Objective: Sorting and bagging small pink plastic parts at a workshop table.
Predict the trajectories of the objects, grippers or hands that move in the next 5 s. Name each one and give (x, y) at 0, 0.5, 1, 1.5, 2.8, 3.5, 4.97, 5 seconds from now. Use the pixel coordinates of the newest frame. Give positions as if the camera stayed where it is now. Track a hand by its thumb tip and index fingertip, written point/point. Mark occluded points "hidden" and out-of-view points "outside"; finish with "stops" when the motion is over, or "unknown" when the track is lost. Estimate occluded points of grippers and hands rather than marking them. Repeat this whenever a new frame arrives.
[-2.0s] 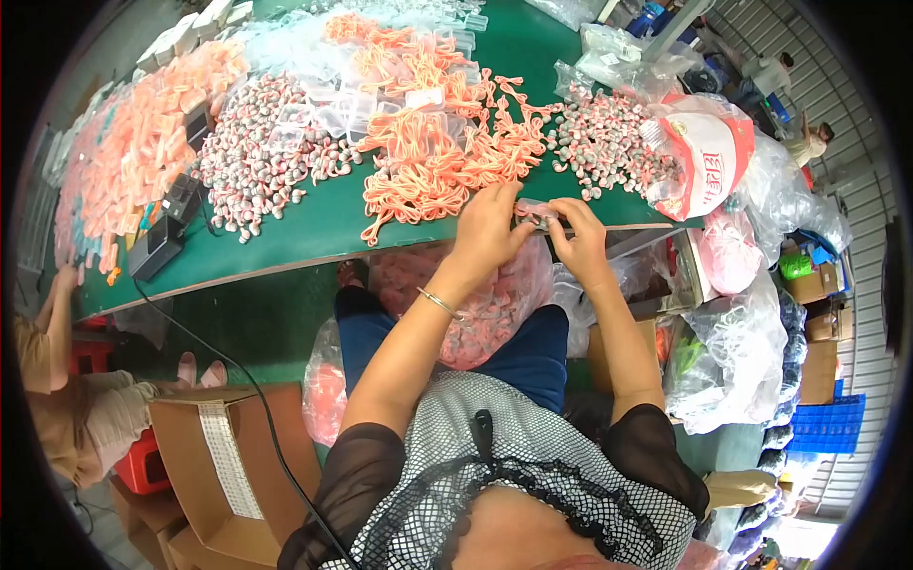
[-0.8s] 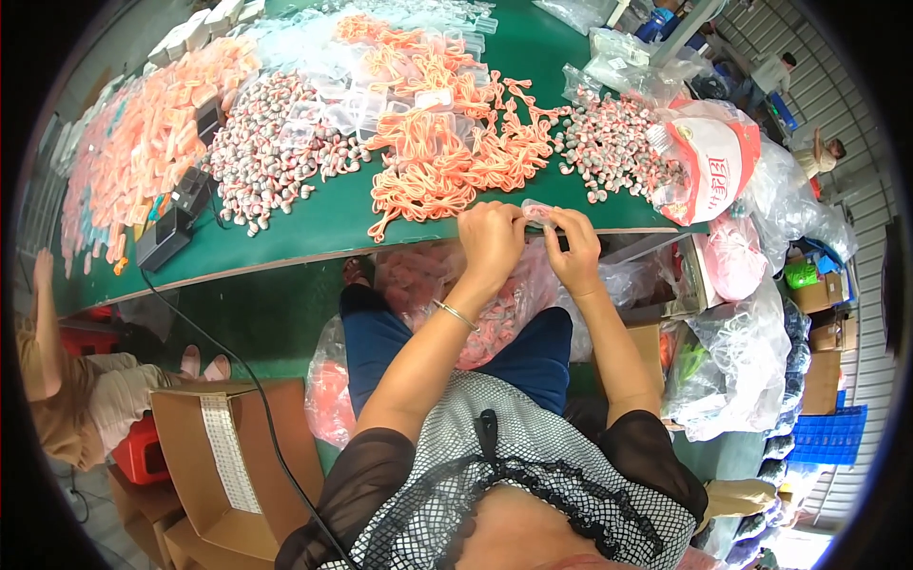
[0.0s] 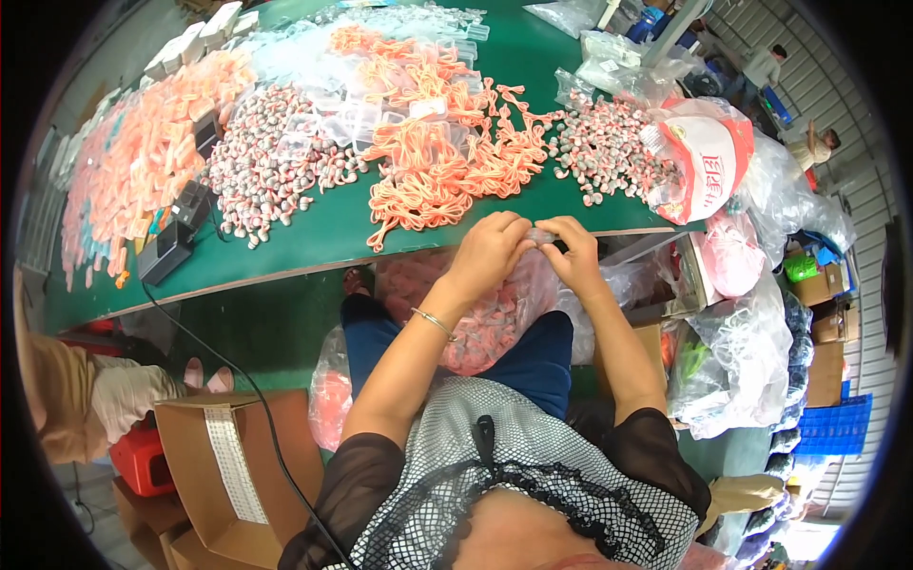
clear plastic hinged case: (541, 235) (507, 278) hidden hidden hidden hidden hidden hidden
clear plastic hinged case: hidden hidden (468, 131) (470, 128) (544, 209) stops
left hand: (530, 242)/(529, 228) (507, 281)/(499, 272) (490, 302)/(494, 292) (350, 192)/(341, 181) (334, 193)/(332, 187) (497, 219)/(491, 211) (543, 236)/(538, 205) (542, 236)/(537, 204)
right hand: (541, 244)/(542, 223) (504, 165)/(502, 157) (457, 143)/(465, 116) (467, 130)/(473, 118) (554, 219)/(554, 212) (570, 206)/(566, 196) (571, 187)/(571, 178) (570, 193)/(570, 184)

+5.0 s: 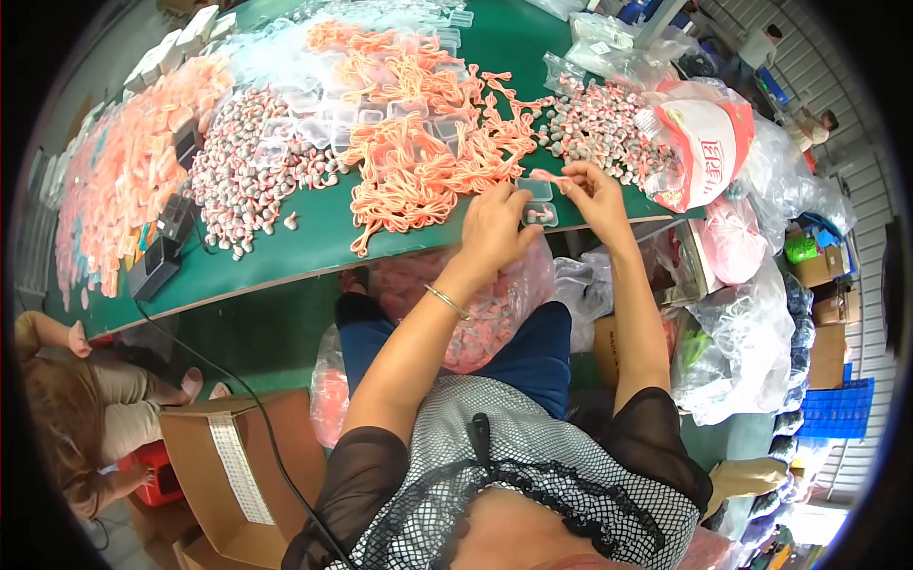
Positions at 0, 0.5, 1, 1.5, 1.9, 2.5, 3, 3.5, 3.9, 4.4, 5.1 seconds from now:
clear plastic hinged case: (536, 202) (536, 200) (536, 200) (537, 200) (541, 210) (537, 209) (536, 208) (535, 209) (536, 229) (507, 277) hidden
coiled orange cord: (548, 177) (533, 209) (539, 210) (540, 210) (538, 212) hidden hidden hidden hidden hidden hidden
left hand: (535, 230)/(529, 196) (534, 228)/(526, 183) (535, 229)/(528, 197) (538, 230)/(528, 199) (537, 225)/(526, 182) (526, 215)/(516, 211) (521, 212)/(516, 213) (514, 237)/(517, 218) (523, 238)/(528, 220) (503, 287)/(498, 272) (500, 249)/(502, 239)
right hand: (563, 184)/(563, 174) (550, 203)/(549, 194) (555, 214)/(552, 206) (547, 187)/(544, 174) (554, 207)/(557, 195) (548, 220)/(554, 209) (545, 220)/(552, 211) (544, 226)/(551, 215) (540, 238)/(544, 220) (501, 169)/(500, 157) (473, 131)/(462, 125)

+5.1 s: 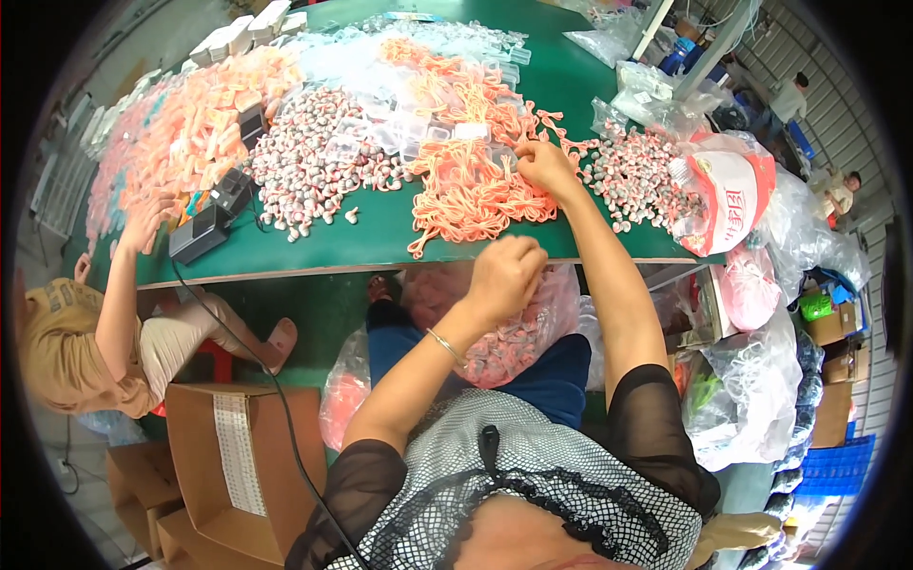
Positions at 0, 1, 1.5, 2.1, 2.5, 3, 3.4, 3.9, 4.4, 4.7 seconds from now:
clear plastic hinged case: hidden (593, 200) (582, 224) stops
coiled orange cord: hidden (606, 227) (598, 246) (597, 238) (597, 216) stops
pink and gray earplug: (351, 215) (351, 215) hidden hidden hidden (565, 235) (574, 234) stops
left hand: (541, 271)/(543, 262) (522, 240)/(526, 227) (377, 210)/(367, 192) (394, 212)/(394, 205) (543, 241)/(545, 231) (560, 235)/(559, 226) (574, 235)/(570, 229) (572, 239)/(569, 228) (572, 251)/(570, 224) (573, 251)/(571, 227)
right hand: (524, 163)/(514, 156) (603, 205)/(597, 192) (599, 221)/(601, 208) (600, 250)/(604, 239) (606, 223)/(606, 216) (610, 228)/(613, 221) (597, 235)/(601, 225) (587, 236)/(593, 229) (590, 235)/(593, 232) (604, 224)/(607, 223)

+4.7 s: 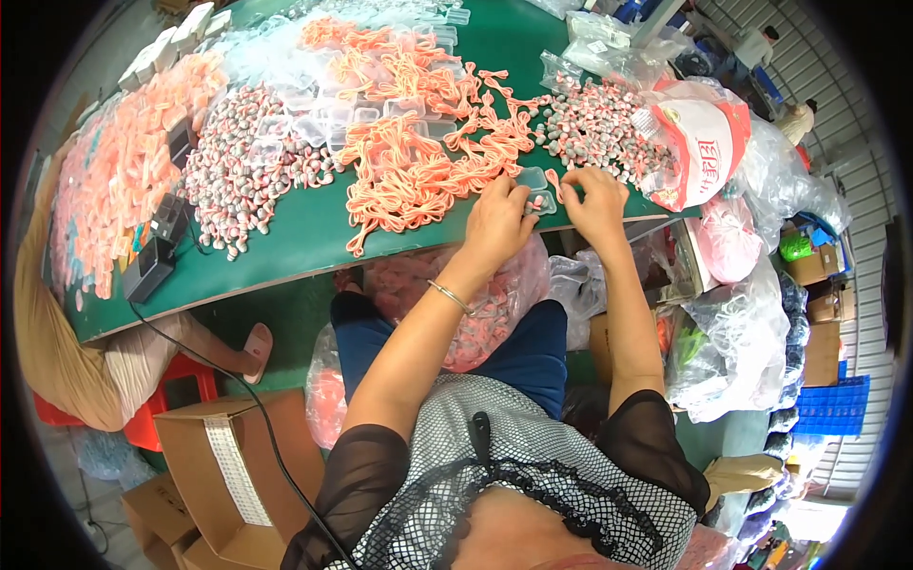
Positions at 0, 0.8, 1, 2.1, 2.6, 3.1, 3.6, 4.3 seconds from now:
coiled orange cord: (555, 184) (532, 189) (532, 201) (537, 204) (543, 202) (543, 204) hidden hidden
left hand: (532, 220)/(527, 194) (532, 218)/(524, 168) (531, 219)/(526, 179) (533, 217)/(529, 192) (535, 220)/(529, 194) (535, 218)/(528, 181) (524, 213)/(516, 188) (520, 214)/(515, 210)
right hand: (564, 186)/(567, 185) (545, 194)/(543, 187) (546, 200)/(541, 193) (554, 209)/(552, 202) (556, 178)/(552, 166) (558, 190)/(560, 182) (551, 213)/(551, 197) (546, 218)/(548, 203)

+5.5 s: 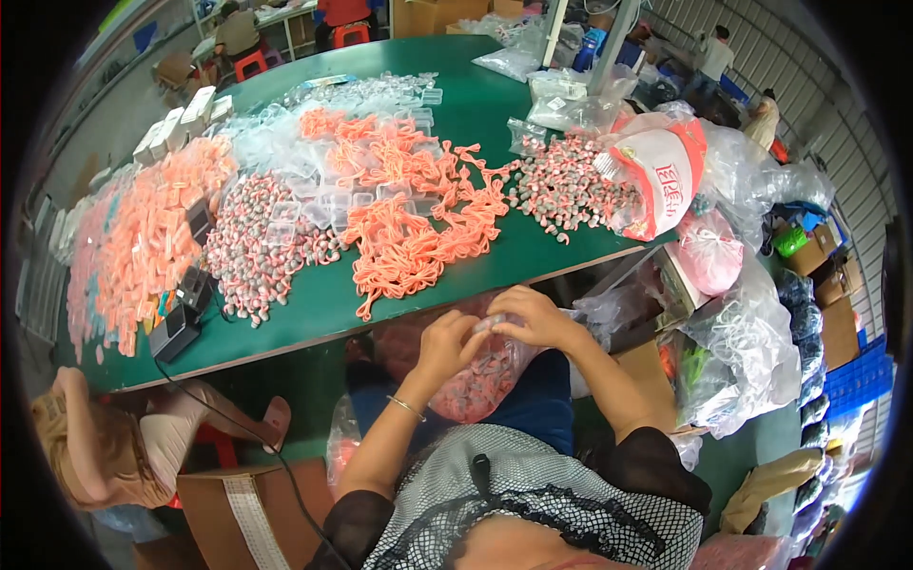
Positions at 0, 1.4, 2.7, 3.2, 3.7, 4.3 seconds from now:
clear plastic hinged case: hidden (464, 198) (518, 243) stops
coiled orange cord: hidden (488, 220) (545, 251) stops
pink and gray earplug: hidden hidden hidden (334, 265) (502, 262) hidden
left hand: (486, 334)/(478, 326) (336, 267)/(329, 258) (336, 269)/(334, 265) (332, 265)/(328, 264) (497, 265)/(494, 258) (520, 250)/(515, 247)
right hand: (498, 328)/(493, 313) (486, 211)/(485, 205) (554, 249)/(550, 237) (565, 242)/(568, 233) (564, 241)/(567, 235) (544, 244)/(535, 239)

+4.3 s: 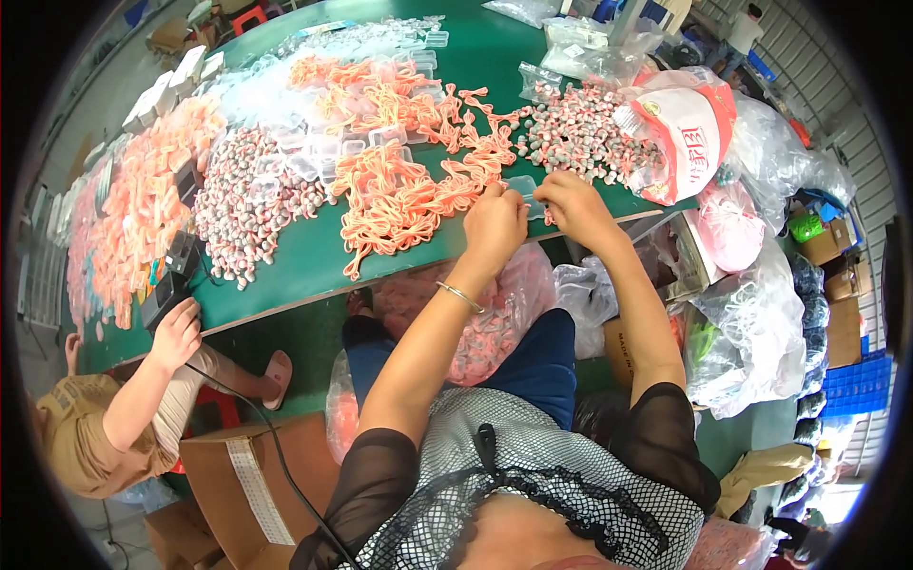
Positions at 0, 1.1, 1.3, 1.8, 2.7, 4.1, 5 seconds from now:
clear plastic hinged case: (525, 195) (540, 190) (530, 193) (531, 198) (528, 201) (529, 212) (531, 213)
coiled orange cord: (548, 215) hidden hidden (557, 215) (525, 206) (524, 210) hidden
left hand: (525, 207)/(519, 204) (540, 210)/(536, 205) (522, 212)/(518, 208) (529, 223)/(521, 198) (528, 230)/(517, 194) (524, 225)/(512, 191) (518, 215)/(511, 213)
right hand: (551, 202)/(542, 196) (557, 206)/(548, 195) (551, 200)/(537, 184) (570, 207)/(566, 201) (545, 212)/(541, 205) (549, 211)/(547, 203) (549, 223)/(544, 210)

